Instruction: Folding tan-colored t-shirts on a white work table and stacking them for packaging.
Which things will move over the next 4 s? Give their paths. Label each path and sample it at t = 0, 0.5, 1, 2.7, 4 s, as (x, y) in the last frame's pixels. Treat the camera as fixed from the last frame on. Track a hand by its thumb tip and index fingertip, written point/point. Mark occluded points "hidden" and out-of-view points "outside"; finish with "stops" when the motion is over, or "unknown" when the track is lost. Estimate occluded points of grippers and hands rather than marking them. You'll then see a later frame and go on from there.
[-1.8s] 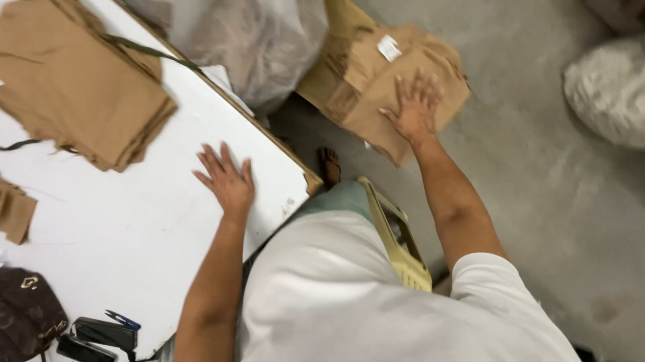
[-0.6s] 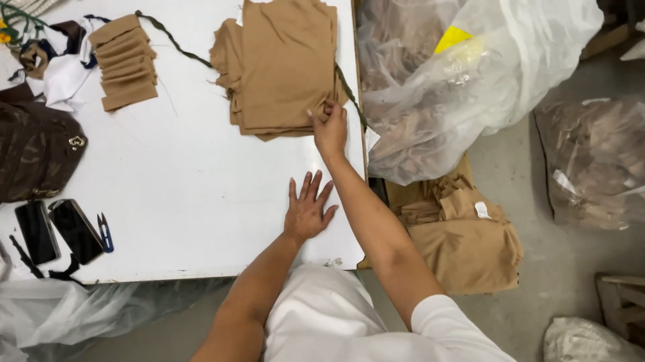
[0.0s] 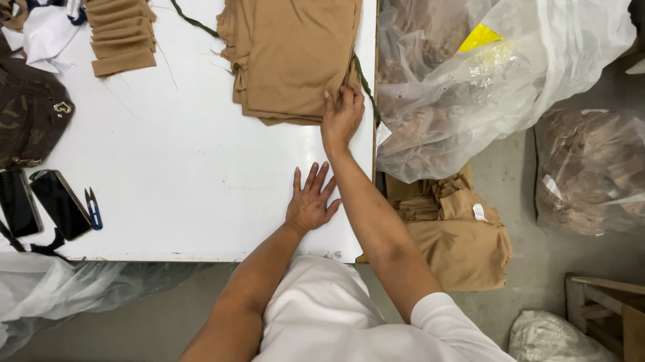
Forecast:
tan t-shirt: (294, 58) (296, 68) (258, 178) (236, 190) (225, 189)
tan t-shirt: hidden hidden (296, 75) hidden (281, 84)
left hand: (341, 199)/(339, 176) (342, 199)/(340, 174) (323, 202)/(333, 176) (219, 222)/(205, 195) (178, 229)/(184, 222)
right hand: (327, 93)/(337, 88) (320, 84)/(333, 77) (288, 188)/(293, 169) unknown

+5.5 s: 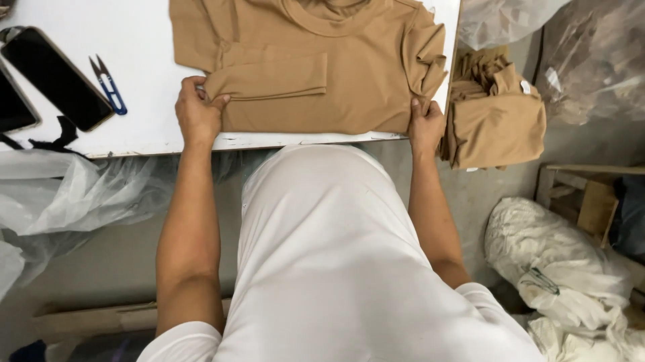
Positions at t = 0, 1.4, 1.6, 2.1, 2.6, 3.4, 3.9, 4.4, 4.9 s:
tan t-shirt: (328, 65) (301, 66) (303, 64) (303, 59) (308, 58) (304, 65) (330, 70) (318, 69) hidden
left hand: (226, 98)/(204, 82) (395, 93)/(387, 85) (373, 71)/(372, 72) (358, 66)/(354, 61) (363, 62)/(373, 63) (354, 61)/(357, 63) (305, 47)/(293, 34) (270, 77)/(251, 49) (269, 80)/(250, 49)
right hand: (422, 98)/(422, 108) (383, 103)/(389, 103) (389, 89)/(391, 87) (403, 76)/(390, 69) (402, 77)/(388, 65) (401, 82)/(385, 67) (481, 80)/(502, 67) (433, 80)/(426, 68) unknown

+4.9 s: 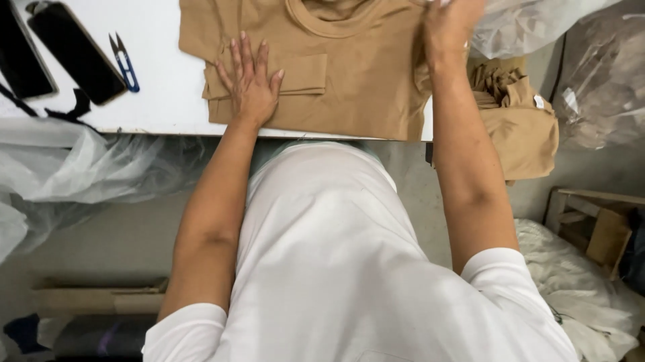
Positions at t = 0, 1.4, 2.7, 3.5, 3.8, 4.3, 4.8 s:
long tan fabric band: (267, 76) (260, 70) (336, 93) (344, 92) (343, 86) (340, 84) (282, 65)
small tan fabric cuffs: hidden hidden hidden (320, 64) (341, 82) (343, 88) (300, 72)
left hand: (281, 72)/(265, 42) (208, 49)/(204, 50) outside (326, 60)/(320, 54) (330, 56)/(326, 49) (358, 88)/(358, 77) (209, 58)/(212, 58)

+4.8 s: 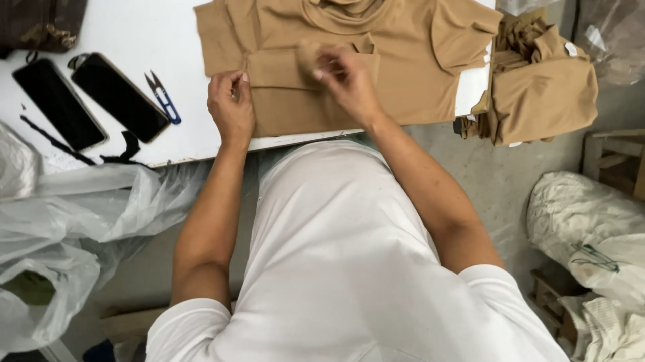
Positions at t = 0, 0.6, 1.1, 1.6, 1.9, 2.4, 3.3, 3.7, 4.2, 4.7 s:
tan t-shirt: (348, 62) (342, 62) (285, 60) (277, 72) (289, 69) (335, 73) (405, 77) (472, 87) (570, 78) (578, 103)
left hand: (243, 77)/(245, 76) (236, 85)/(216, 81) (204, 75)/(208, 77) (216, 52)/(195, 55) (234, 46)/(206, 37) (311, 52)/(311, 10) (451, 66)/(457, 62) (531, 99)/(528, 84) outside outside
right hand: (322, 72)/(323, 56) (433, 72)/(459, 69) (267, 100)/(274, 74) (310, 81)/(332, 45) (314, 70)/(343, 43) (377, 62)/(377, 40) (469, 80)/(474, 66) (537, 85)/(515, 66) (589, 132)/(567, 93) (552, 149)/(562, 133)

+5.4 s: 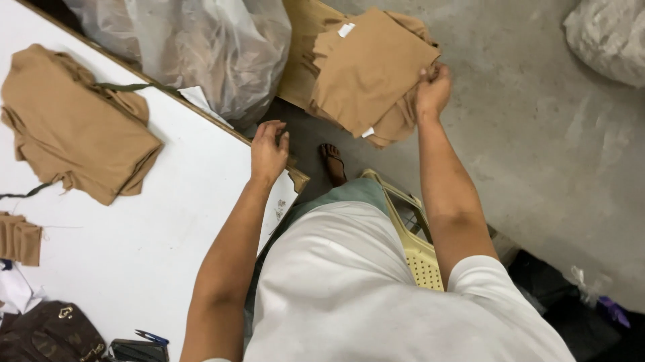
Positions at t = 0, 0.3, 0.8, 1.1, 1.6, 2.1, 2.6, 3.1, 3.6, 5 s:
tan t-shirt: (79, 123) (79, 123) (79, 123) (79, 123) (79, 123) (79, 123) (72, 135) (64, 140) (46, 148) (159, 248)
left hand: (284, 136)/(284, 129) (245, 163)/(238, 152) (250, 174)/(232, 163) (247, 179)/(228, 167) (172, 286)/(167, 295) (181, 277)/(175, 281) (166, 282)/(160, 287) (166, 281)/(158, 289) (167, 281)/(161, 287) (183, 316)/(178, 315)
right hand: (424, 70)/(431, 68) (420, 55)/(452, 37) (338, 112)/(330, 90) (346, 98)/(361, 66) (331, 91)/(337, 67) (131, 134)/(118, 97) (108, 126)/(109, 89) (88, 115)/(98, 92) (48, 135)/(48, 122) (210, 203)/(208, 185)

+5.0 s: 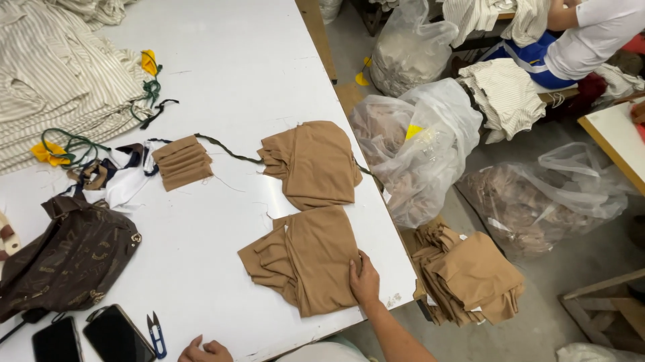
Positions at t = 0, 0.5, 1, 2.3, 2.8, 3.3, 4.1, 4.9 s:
tan t-shirt: (307, 259) (306, 262) (306, 262) (306, 262) (306, 262) (306, 262) (288, 265) (319, 252)
right hand: (353, 262)/(358, 250) (353, 264)/(358, 253) (351, 265)/(358, 253) (349, 262)/(353, 250) (295, 316)/(291, 269) (300, 323)/(293, 280) (318, 256)/(318, 272) (397, 256)/(392, 256)

